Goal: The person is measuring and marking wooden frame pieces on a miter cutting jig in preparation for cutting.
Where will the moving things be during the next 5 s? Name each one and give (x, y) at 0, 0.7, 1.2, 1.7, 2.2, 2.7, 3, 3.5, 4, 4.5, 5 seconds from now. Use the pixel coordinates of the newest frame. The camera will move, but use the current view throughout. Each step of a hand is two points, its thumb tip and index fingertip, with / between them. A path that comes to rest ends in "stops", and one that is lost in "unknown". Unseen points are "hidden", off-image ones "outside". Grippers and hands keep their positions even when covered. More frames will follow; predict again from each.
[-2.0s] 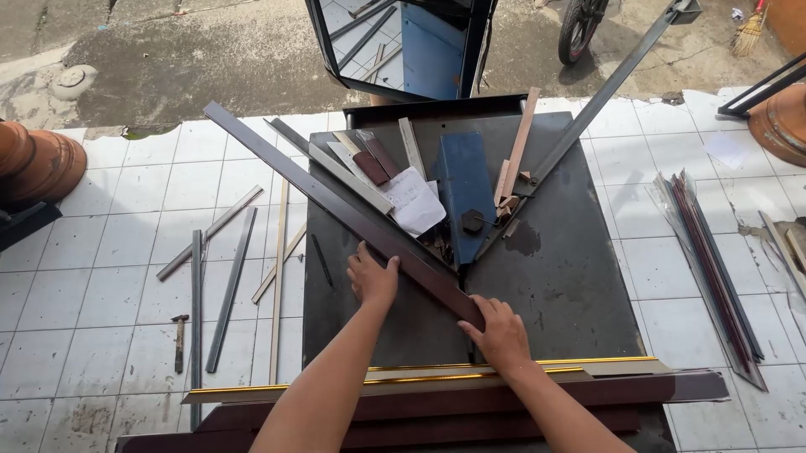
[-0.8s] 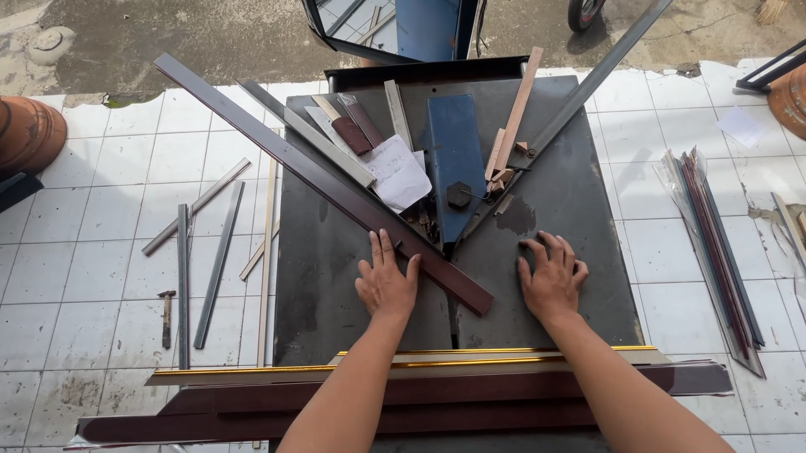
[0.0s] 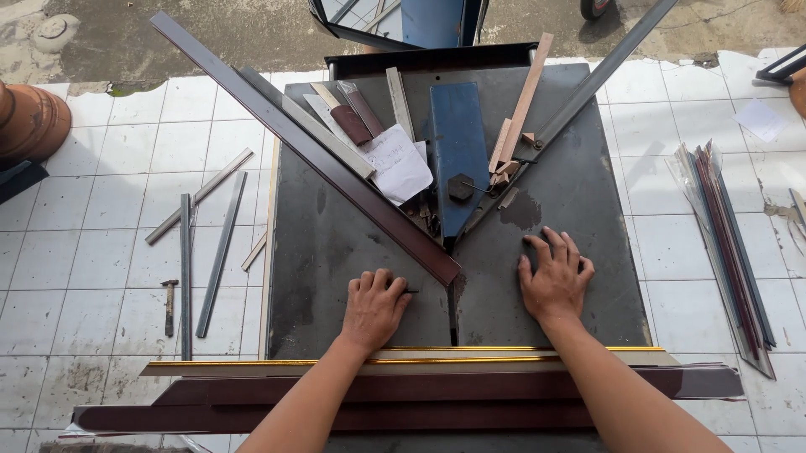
long maroon frame molding: (306, 151) (306, 150) (308, 150) (304, 147) (305, 145) (308, 111) (305, 133) (302, 143) (302, 143) (312, 110) (307, 135)
left hand: (408, 294)/(398, 288) (403, 235)/(366, 207) (408, 243)/(371, 212) (407, 238)/(370, 211) (409, 240)/(371, 210) (405, 196)/(368, 169) (407, 225)/(369, 197) (408, 237)/(369, 207) (409, 238)/(370, 207) (405, 190)/(370, 163) (411, 224)/(373, 197)
right hand: (525, 259)/(530, 243) (526, 259)/(528, 243) (526, 259)/(529, 243) (526, 260)/(529, 242) (525, 260)/(530, 243) (517, 215)/(523, 199) (522, 246)/(528, 229) (525, 256)/(530, 239) (525, 257)/(530, 240) (517, 211)/(525, 194) (500, 254)/(511, 244)

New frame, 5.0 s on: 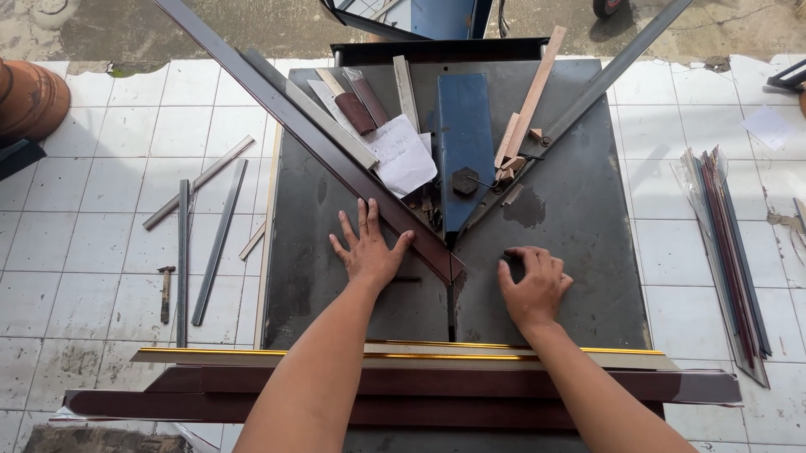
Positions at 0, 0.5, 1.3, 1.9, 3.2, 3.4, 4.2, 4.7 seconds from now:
long maroon frame molding: (306, 136) (306, 141) (316, 145) (340, 143) (272, 168) (261, 186) (234, 222) (571, 119)
small dark molding offcut: (514, 266) (569, 266) (584, 202) hidden hidden hidden hidden hidden
left hand: (411, 232)/(372, 201) (404, 242)/(368, 209) (375, 235)/(345, 203) (408, 235)/(382, 205) (353, 235)/(353, 252) (338, 235)/(366, 244) (376, 320)/(384, 340) (352, 353)/(343, 331)
right hand: (501, 265)/(512, 255) (572, 271)/(565, 263) (588, 203)/(578, 201) (635, 191)/(624, 192) (399, 302)/(409, 308) (373, 311)/(385, 317) (386, 299)/(384, 289) (417, 251)/(443, 212)

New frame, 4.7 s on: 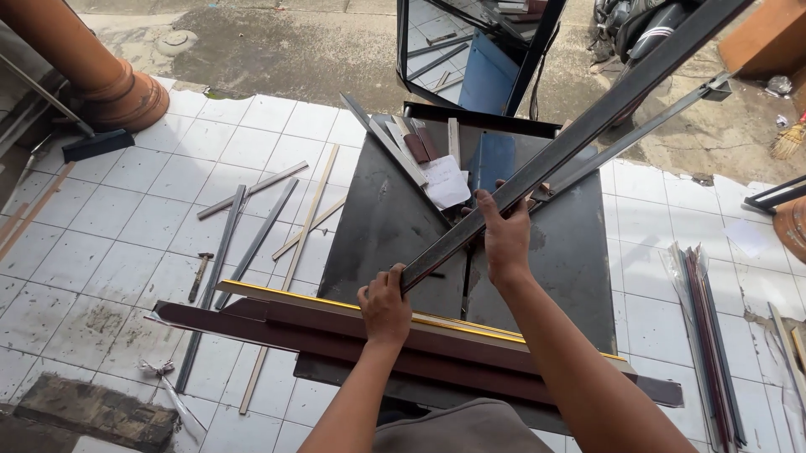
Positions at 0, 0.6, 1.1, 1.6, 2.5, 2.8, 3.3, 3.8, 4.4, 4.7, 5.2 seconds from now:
long maroon frame molding: (573, 141) (509, 286) (501, 276) (520, 279) (492, 272) (500, 273) (527, 278) (512, 281) (493, 290) (486, 294) (479, 309)
long gold-edged frame strip: (422, 327) (422, 327) (419, 326) (386, 321) (583, 276) (568, 245) (586, 166) (516, 265) (473, 270) (463, 279) (453, 301)
black pencil: (432, 274) (432, 274) (432, 274) (432, 274) (432, 274) (432, 274) hidden hidden hidden hidden (415, 276)
left hand: (402, 289)/(401, 270) (310, 264)/(346, 249) (296, 275)/(339, 261) (317, 269)/(357, 256) (308, 243)/(332, 242) (302, 239)/(326, 242) (336, 248)/(362, 237) (350, 241)/(350, 241) (321, 244)/(322, 242) (306, 250)/(308, 249) (298, 270)/(303, 277)
right hand: (482, 192)/(495, 181) (471, 273)/(469, 269) (454, 321)/(454, 321) (446, 330)/(447, 320) (593, 258)/(622, 281) (647, 259)/(680, 294) (503, 197)/(507, 182) (445, 253)/(442, 246) (456, 280)/(461, 261) (465, 301)/(473, 287) (418, 272)/(424, 277)

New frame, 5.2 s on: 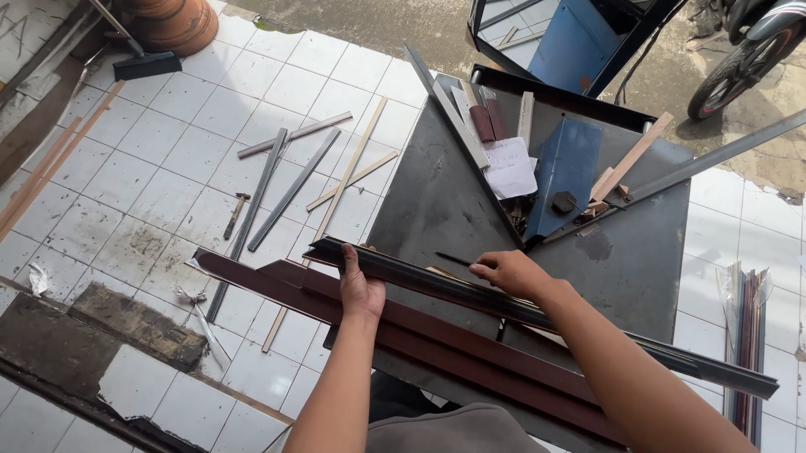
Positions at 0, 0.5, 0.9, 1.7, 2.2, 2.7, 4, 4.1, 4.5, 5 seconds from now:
long maroon frame molding: (535, 320) (516, 315) (516, 301) (508, 318) (489, 303) (481, 296) (408, 265) (408, 265) (428, 264) (432, 266)
long gold-edged frame strip: (504, 301) (485, 293) (490, 280) (488, 292) (477, 282) (470, 274) (401, 247) (401, 247) (420, 238) (424, 241)
black pencil: (461, 262) (462, 240) (477, 258) (543, 286) (539, 291) (543, 292) (349, 206) (356, 192) (436, 226) (442, 237)
left hand: (347, 244)/(350, 250) (343, 233)/(343, 246) (345, 209)/(342, 225) (335, 225)/(337, 225) (341, 227)/(343, 219) (346, 223)/(347, 215) (346, 211)/(334, 217) (347, 209)/(336, 215) (333, 203)/(338, 197) (333, 204)/(339, 198)
right hand: (475, 268)/(479, 272) (470, 264)/(462, 251) (461, 274)/(465, 258) (503, 302)/(508, 289) (509, 290)/(509, 284) (508, 291)/(512, 286) (317, 213)/(308, 207) (320, 206)/(321, 194) (393, 228)/(390, 226) (398, 234)/(400, 224)

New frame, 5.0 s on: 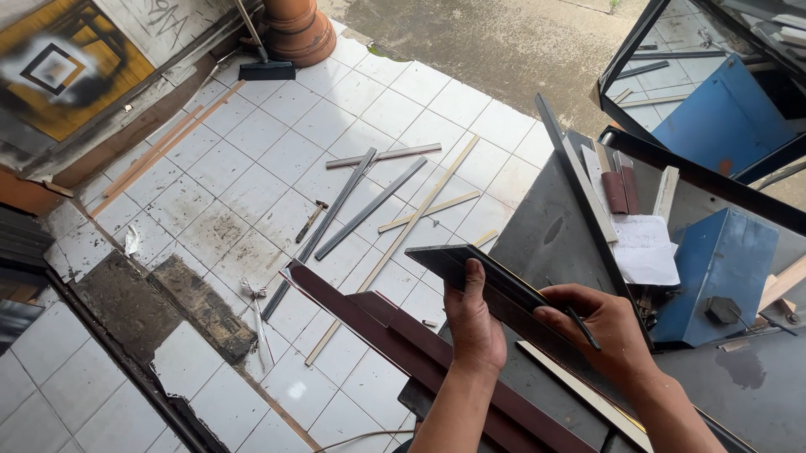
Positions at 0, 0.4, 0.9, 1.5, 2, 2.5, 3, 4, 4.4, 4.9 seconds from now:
long maroon frame molding: (579, 364) (578, 363) (581, 363) (582, 362) (581, 359) (581, 360) (580, 360) (589, 366) (621, 391) (674, 378)
long gold-edged frame strip: (573, 330) (572, 328) (574, 329) (575, 327) (575, 324) (574, 325) (573, 325) (582, 334) (599, 350) (648, 333)
black pencil: (579, 323) (578, 323) (581, 324) (583, 323) (582, 320) (581, 321) (581, 322) (554, 268) (708, 410) (785, 418)
left hand: (473, 263)/(474, 255) (473, 263)/(471, 254) (476, 261)/(477, 255) (478, 260)/(477, 251) (478, 258)/(478, 251) (476, 259)/(477, 251) (476, 259)/(475, 251) (479, 260)/(473, 260) (454, 246)/(451, 254) (463, 187)/(468, 200)
right hand: (539, 312)/(537, 299) (540, 312)/(539, 300) (542, 314)/(541, 296) (545, 312)/(543, 296) (544, 310)/(543, 293) (544, 310)/(542, 295) (544, 311)/(542, 295) (516, 258)/(502, 234) (662, 412)/(659, 412) (741, 423)/(734, 416)

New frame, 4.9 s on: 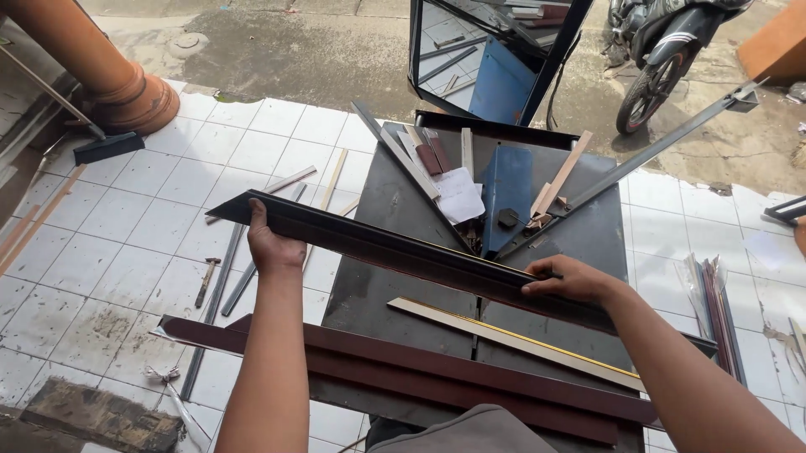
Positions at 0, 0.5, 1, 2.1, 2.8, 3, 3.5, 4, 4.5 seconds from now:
long maroon frame molding: (460, 277) (470, 263) (405, 237) (349, 243) (333, 239) stops
long gold-edged frame strip: (435, 253) (445, 240) (383, 209) (301, 212) stops
black pencil: (544, 276) (551, 261) (492, 235) (574, 248) (587, 251) stops
left hand: (253, 193)/(265, 202) (248, 175)/(266, 183) (432, 221)/(426, 216) (357, 227)/(355, 223) (335, 227)/(335, 219) stops
right hand: (522, 291)/(521, 289) (523, 277)/(526, 274) (463, 252)/(466, 249) (560, 258)/(543, 243) (555, 266)/(554, 260) stops

